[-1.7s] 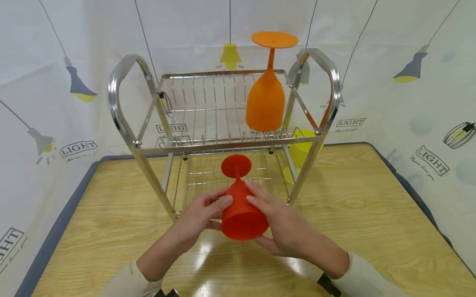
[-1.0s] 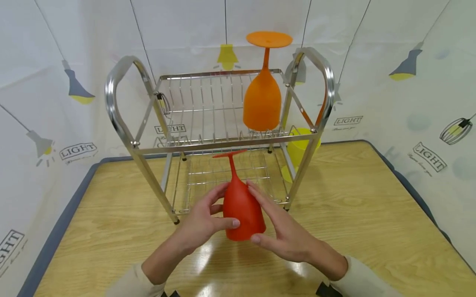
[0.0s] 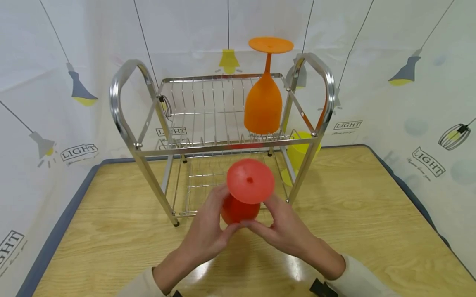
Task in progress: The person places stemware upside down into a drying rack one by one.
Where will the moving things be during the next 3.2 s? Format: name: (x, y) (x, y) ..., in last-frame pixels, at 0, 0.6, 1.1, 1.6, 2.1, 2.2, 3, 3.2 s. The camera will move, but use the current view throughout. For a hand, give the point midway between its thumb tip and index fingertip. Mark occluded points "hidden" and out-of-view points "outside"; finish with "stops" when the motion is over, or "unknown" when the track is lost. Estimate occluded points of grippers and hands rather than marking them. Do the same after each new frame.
red plastic wine glass: (243, 200) (247, 200) (255, 178) (271, 135) (276, 88) (269, 83) (225, 87) (221, 87)
left hand: (244, 202) (242, 203) (204, 191) (161, 177) (150, 172) (152, 170) (158, 173) (158, 173)
right hand: (242, 203) (243, 202) (251, 180) (269, 140) (271, 93) (267, 89) (222, 89) (220, 90)

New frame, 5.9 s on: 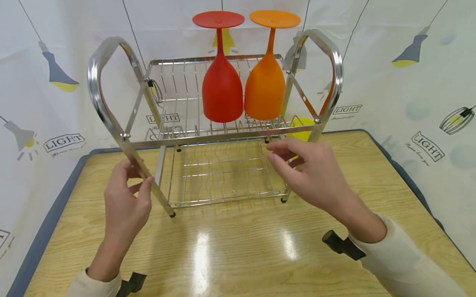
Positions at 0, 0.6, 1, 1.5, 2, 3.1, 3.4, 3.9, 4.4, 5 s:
yellow plastic wine glass: (298, 134) (298, 134) (298, 134) (298, 134) (299, 141) (332, 145) (333, 152) (337, 158) (336, 169) (312, 178)
right hand: (268, 155) (285, 169) (300, 172) (312, 141) (302, 137) (331, 137) (332, 144) (341, 147) (336, 155) (313, 162)

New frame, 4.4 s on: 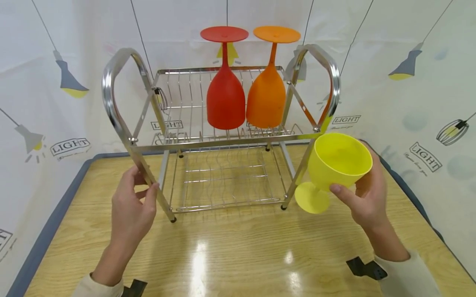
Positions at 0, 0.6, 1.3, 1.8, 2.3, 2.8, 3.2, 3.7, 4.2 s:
yellow plastic wine glass: (332, 171) (309, 176) (268, 178) (244, 180) (234, 190) (230, 197) (227, 192) (224, 196) (224, 193)
left hand: (157, 174) (155, 174) (154, 173) (180, 179) (214, 178) (220, 184) (220, 184) (224, 191) (226, 194)
right hand: (335, 161) (312, 168) (272, 167) (249, 171) (237, 188) (233, 199) (236, 198) (232, 197) (233, 193)

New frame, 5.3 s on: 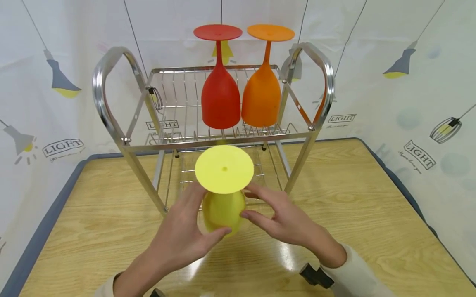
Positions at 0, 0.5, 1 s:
yellow plastic wine glass: (223, 200) (195, 148) (158, 80)
right hand: (239, 195) (313, 151) (300, 152)

